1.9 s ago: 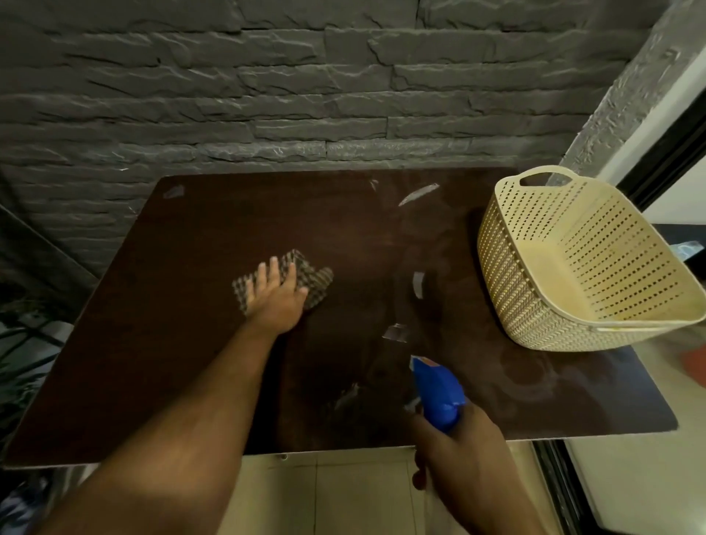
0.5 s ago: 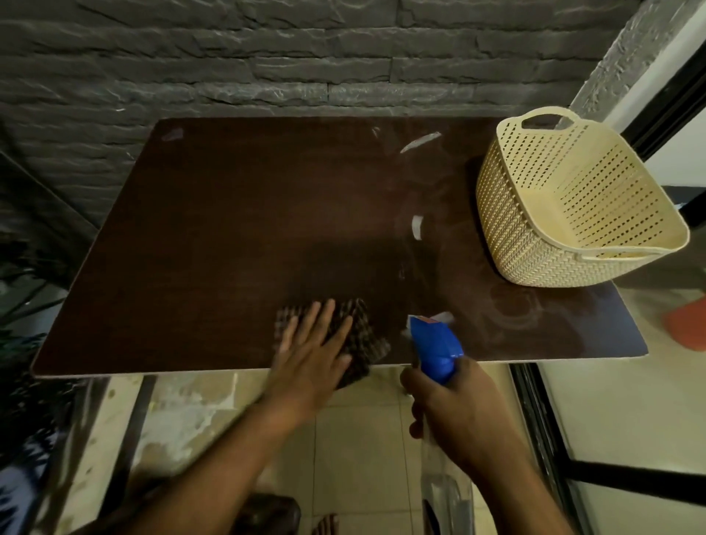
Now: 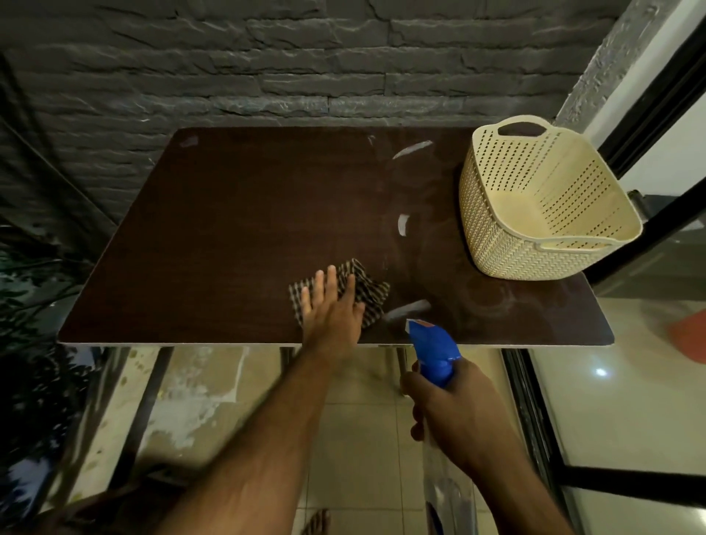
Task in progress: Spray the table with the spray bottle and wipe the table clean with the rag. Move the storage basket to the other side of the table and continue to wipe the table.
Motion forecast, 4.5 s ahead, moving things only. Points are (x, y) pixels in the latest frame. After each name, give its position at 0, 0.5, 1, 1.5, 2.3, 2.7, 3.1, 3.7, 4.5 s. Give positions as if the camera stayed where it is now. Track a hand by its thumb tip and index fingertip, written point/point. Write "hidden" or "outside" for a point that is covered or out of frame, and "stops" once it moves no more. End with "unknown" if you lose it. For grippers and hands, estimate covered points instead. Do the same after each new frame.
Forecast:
checkered rag: (343, 293) (345, 322) (364, 319) (385, 257) (425, 258) (435, 261) (419, 230) (430, 197) (420, 220)
clear spray bottle with blue nozzle: (443, 447) (475, 462) (462, 422) (558, 317) (633, 212) (618, 211) (590, 212) (598, 178) (598, 178)
left hand: (361, 302)/(348, 274) (363, 350)/(350, 304) (352, 328)/(346, 297) (385, 269)/(380, 253) (427, 259)/(409, 263) (435, 246)/(417, 260) (415, 240)/(402, 246) (450, 201)/(425, 196) (482, 176)/(476, 186)
right hand: (403, 381)/(415, 376) (418, 374)/(431, 366) (405, 301)/(421, 301) (521, 234)/(541, 252) (551, 191)/(553, 181) (540, 210)/(548, 173) (554, 240)/(554, 169) (591, 189)/(572, 167) (619, 194)/(599, 188)

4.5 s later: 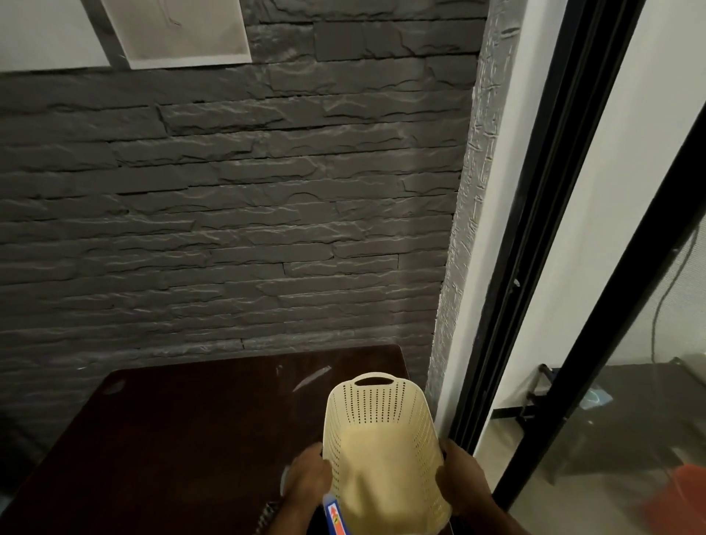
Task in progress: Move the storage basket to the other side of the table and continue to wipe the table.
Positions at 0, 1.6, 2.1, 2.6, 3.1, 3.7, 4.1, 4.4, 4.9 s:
cream perforated storage basket: (383, 463) hidden (135, 433) (95, 427) (96, 408) (104, 401) (111, 400) stops

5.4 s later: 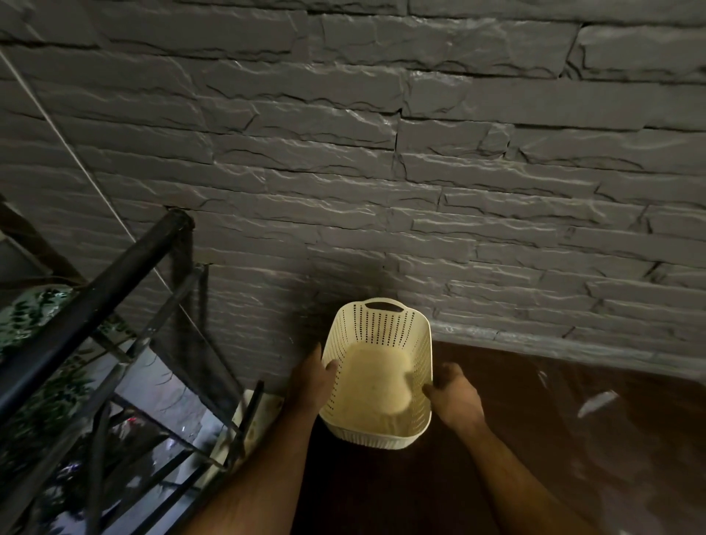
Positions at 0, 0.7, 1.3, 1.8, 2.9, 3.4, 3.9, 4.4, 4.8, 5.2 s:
checkered rag: hidden outside outside outside outside outside (570, 509) (520, 419) (502, 423) (521, 433)
cream perforated storage basket: (377, 376) (359, 368) stops
left hand: (336, 359)/(317, 342) (461, 374)/(445, 346) outside outside outside outside outside/(616, 525) (575, 420)/(550, 418) (551, 423)/(528, 421) (581, 438)/(555, 435)
right hand: (423, 386)/(443, 366) (550, 417)/(569, 391) outside outside outside outside outside outside outside outside

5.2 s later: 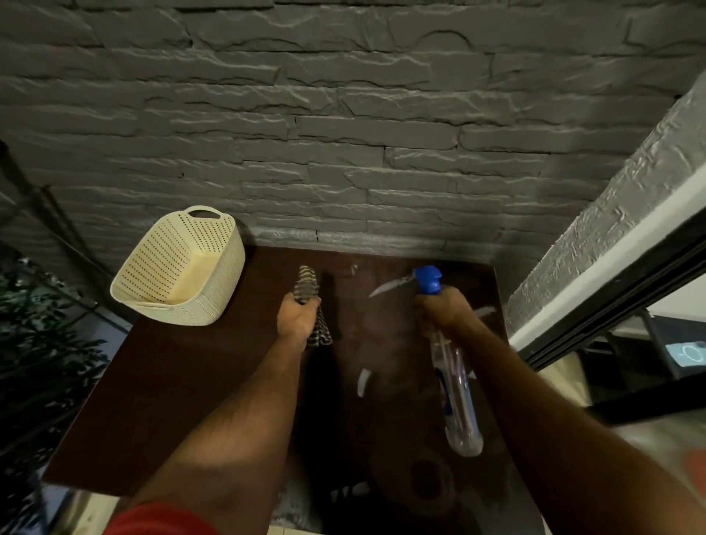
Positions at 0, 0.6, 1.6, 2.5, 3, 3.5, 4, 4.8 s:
checkered rag: (313, 309) (308, 347) (304, 310) (343, 257) (368, 260) (402, 283) (406, 286) (375, 286)
clear spray bottle with blue nozzle: (448, 364) (486, 410) (456, 343) (409, 334) (425, 336) (445, 351) (470, 364) (447, 378)
left hand: (316, 297)/(305, 299) (309, 329)/(295, 331) (305, 301)/(295, 305) (349, 266)/(344, 255) (384, 268)/(366, 255) (402, 295)/(392, 278) (407, 302)/(395, 284) (377, 301)/(371, 282)
right hand: (416, 305)/(419, 302) (438, 347)/(442, 343) (418, 282)/(423, 279) (382, 283)/(386, 284) (399, 285)/(400, 286) (422, 299)/(423, 297) (443, 317)/(446, 316) (418, 335)/(421, 335)

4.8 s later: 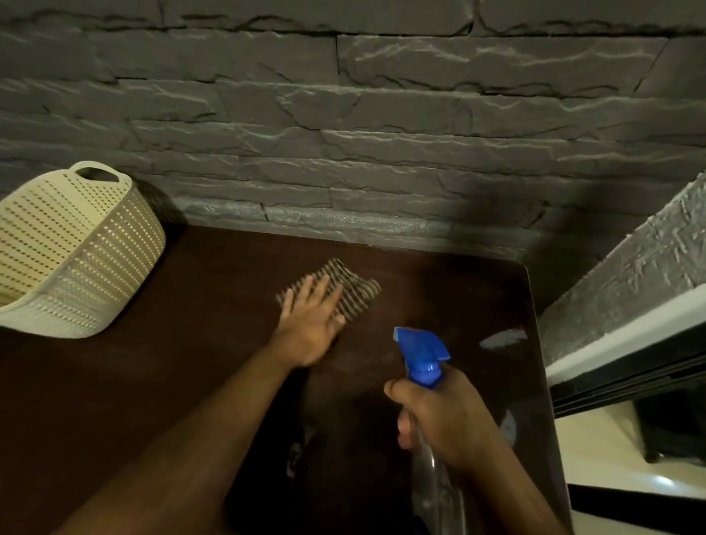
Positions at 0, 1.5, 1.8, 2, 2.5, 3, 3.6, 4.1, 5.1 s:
checkered rag: (335, 289) (321, 367) (222, 396) (330, 412) (331, 449) (302, 516) outside outside (293, 505)
clear spray bottle with blue nozzle: (435, 463) outside outside outside outside outside outside hidden outside
left hand: (341, 313)/(337, 282) (326, 403)/(335, 365) (224, 419)/(217, 381) (340, 446)/(337, 398) (337, 513)/(345, 457) outside/(321, 504) outside outside outside/(298, 477)
right hand: (383, 388)/(390, 387) outside outside outside outside outside outside outside outside

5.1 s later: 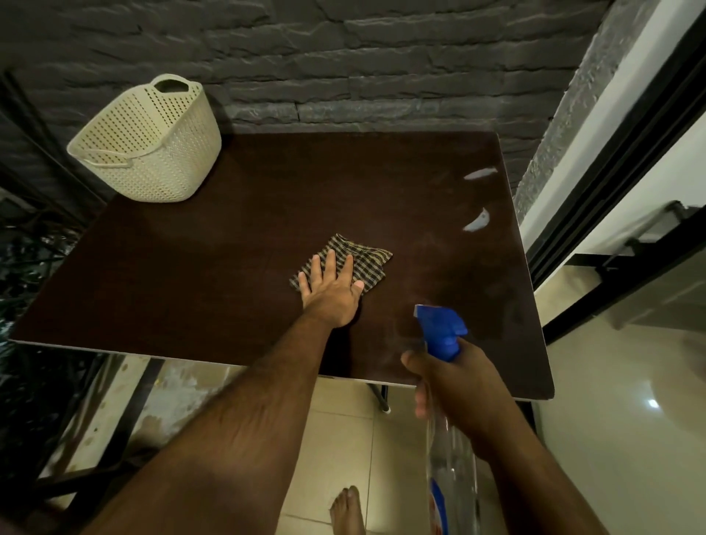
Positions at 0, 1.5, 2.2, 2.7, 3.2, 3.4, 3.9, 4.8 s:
checkered rag: (346, 265) (362, 139) (364, 140) (433, 152) (417, 139) (435, 154) (443, 147) (430, 145)
clear spray bottle with blue nozzle: (449, 436) (443, 156) (472, 150) (482, 162) (512, 167) (512, 170) (519, 172) (520, 175)
left hand: (359, 278)/(347, 254) (370, 146)/(367, 134) (384, 142)/(376, 134) (440, 157)/(430, 144) (433, 145)/(426, 132) (440, 150)/(437, 136) (451, 152)/(450, 137) (441, 147)/(435, 133)
right hand: (404, 352)/(414, 357) (418, 109)/(427, 118) (446, 108)/(454, 115) (457, 134)/(471, 134) (485, 134)/(494, 141) (486, 136)/(493, 146) (493, 138)/(501, 141) (495, 148)/(506, 148)

